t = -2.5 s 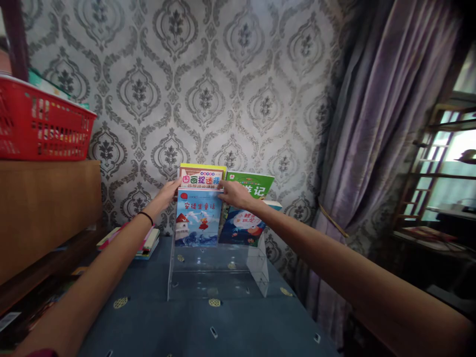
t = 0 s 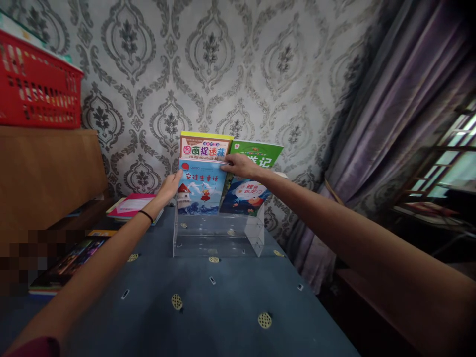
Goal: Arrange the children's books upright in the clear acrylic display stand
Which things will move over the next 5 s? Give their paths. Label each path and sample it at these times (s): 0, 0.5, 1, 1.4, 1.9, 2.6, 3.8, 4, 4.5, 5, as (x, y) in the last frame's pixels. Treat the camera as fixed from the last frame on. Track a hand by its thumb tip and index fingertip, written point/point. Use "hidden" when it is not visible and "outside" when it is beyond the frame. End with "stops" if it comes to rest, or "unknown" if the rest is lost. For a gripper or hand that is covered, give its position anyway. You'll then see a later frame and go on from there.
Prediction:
right hand: (222, 168)/(224, 169) (222, 170)/(221, 169) (223, 171)/(220, 168) (223, 171)/(220, 165) (225, 171)/(222, 164) (228, 173)/(225, 165) (224, 248)/(215, 243) (216, 231)/(209, 223) (209, 208)/(203, 196) (208, 208)/(203, 195)

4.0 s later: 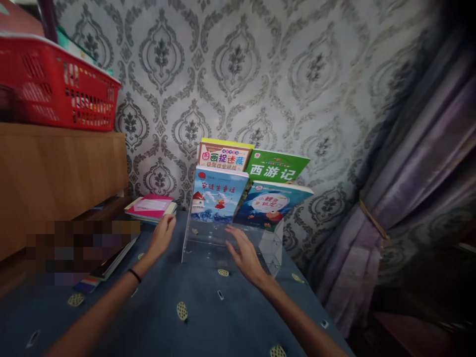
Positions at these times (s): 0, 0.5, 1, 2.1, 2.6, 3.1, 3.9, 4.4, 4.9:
pink hidden-picture book: (150, 206) (150, 206) (150, 206) (150, 206) (150, 206) (148, 206) (146, 194) (138, 201) hidden
left hand: (174, 220)/(176, 220) (197, 184)/(198, 188) (198, 181)/(198, 186) (197, 179)/(197, 186) (177, 205)/(180, 209) (146, 222)/(150, 213) (138, 195)/(139, 198) (121, 196)/(123, 199) unknown
right hand: (228, 242)/(222, 232) (223, 216)/(218, 203) (221, 216)/(217, 202) (221, 217)/(214, 205) (216, 219)/(212, 208) (216, 226)/(212, 214) (217, 272)/(212, 261) (209, 285)/(204, 277) (198, 289)/(195, 276)

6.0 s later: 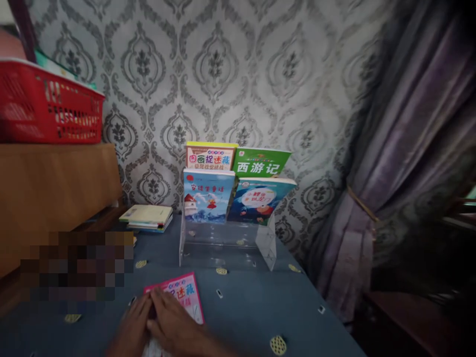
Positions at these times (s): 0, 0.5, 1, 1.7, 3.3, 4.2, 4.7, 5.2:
pink hidden-picture book: (177, 309) (171, 306) (175, 316) (165, 348) hidden (186, 343) (181, 343) (180, 343)
right hand: (146, 329)/(148, 293) (176, 310)/(186, 278) (177, 343)/(176, 317) outside/(150, 342) unknown

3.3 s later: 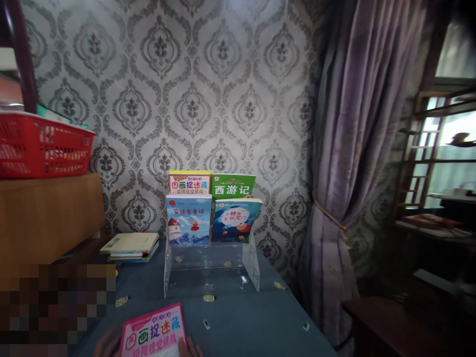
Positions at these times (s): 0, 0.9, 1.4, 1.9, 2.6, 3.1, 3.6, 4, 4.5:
pink hidden-picture book: hidden outside outside outside outside outside outside outside (122, 338)

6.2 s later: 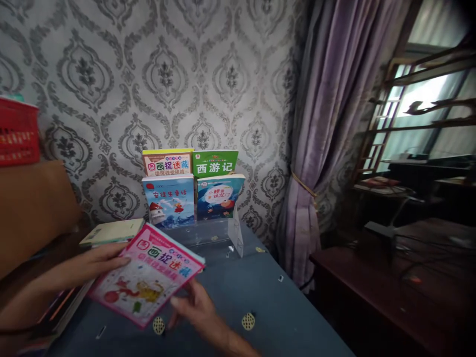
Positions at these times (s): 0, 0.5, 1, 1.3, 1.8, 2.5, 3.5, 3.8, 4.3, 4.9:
pink hidden-picture book: (147, 275) (182, 306) (194, 335) (190, 350) (189, 343) (209, 318) (226, 191) (225, 190) (223, 190) (218, 197)
left hand: (132, 259)/(142, 257) (161, 326)/(174, 304) outside outside outside (184, 281)/(190, 270) (202, 185)/(202, 191) (203, 186)/(202, 191) (203, 187)/(202, 194) (200, 188)/(201, 195)
right hand: (176, 300)/(170, 278) (214, 301)/(201, 297) (138, 350)/(134, 328) (173, 318)/(177, 289) outside/(172, 354) (238, 302)/(223, 301) (245, 192)/(240, 190) (241, 191)/(236, 189) (238, 191)/(234, 189) (232, 194)/(233, 189)

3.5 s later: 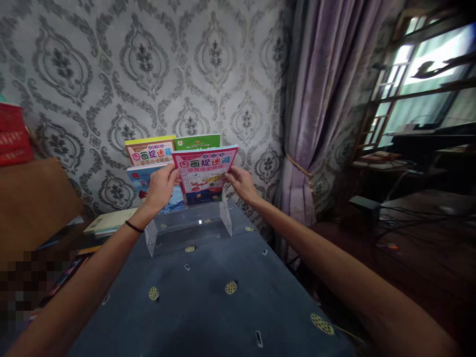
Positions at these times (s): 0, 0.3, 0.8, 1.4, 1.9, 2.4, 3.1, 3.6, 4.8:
left hand: (179, 170)/(180, 175) (180, 171)/(181, 176) (182, 172)/(182, 178) (184, 174)/(186, 181) (183, 179)/(182, 174) (194, 162)/(189, 161) unknown
right hand: (224, 174)/(220, 173) (221, 174)/(218, 172) (220, 175)/(217, 173) (218, 178)/(218, 173) (216, 173)/(217, 169) (215, 172)/(217, 173) (216, 170)/(216, 176) (216, 172)/(217, 176) (224, 156)/(221, 169)

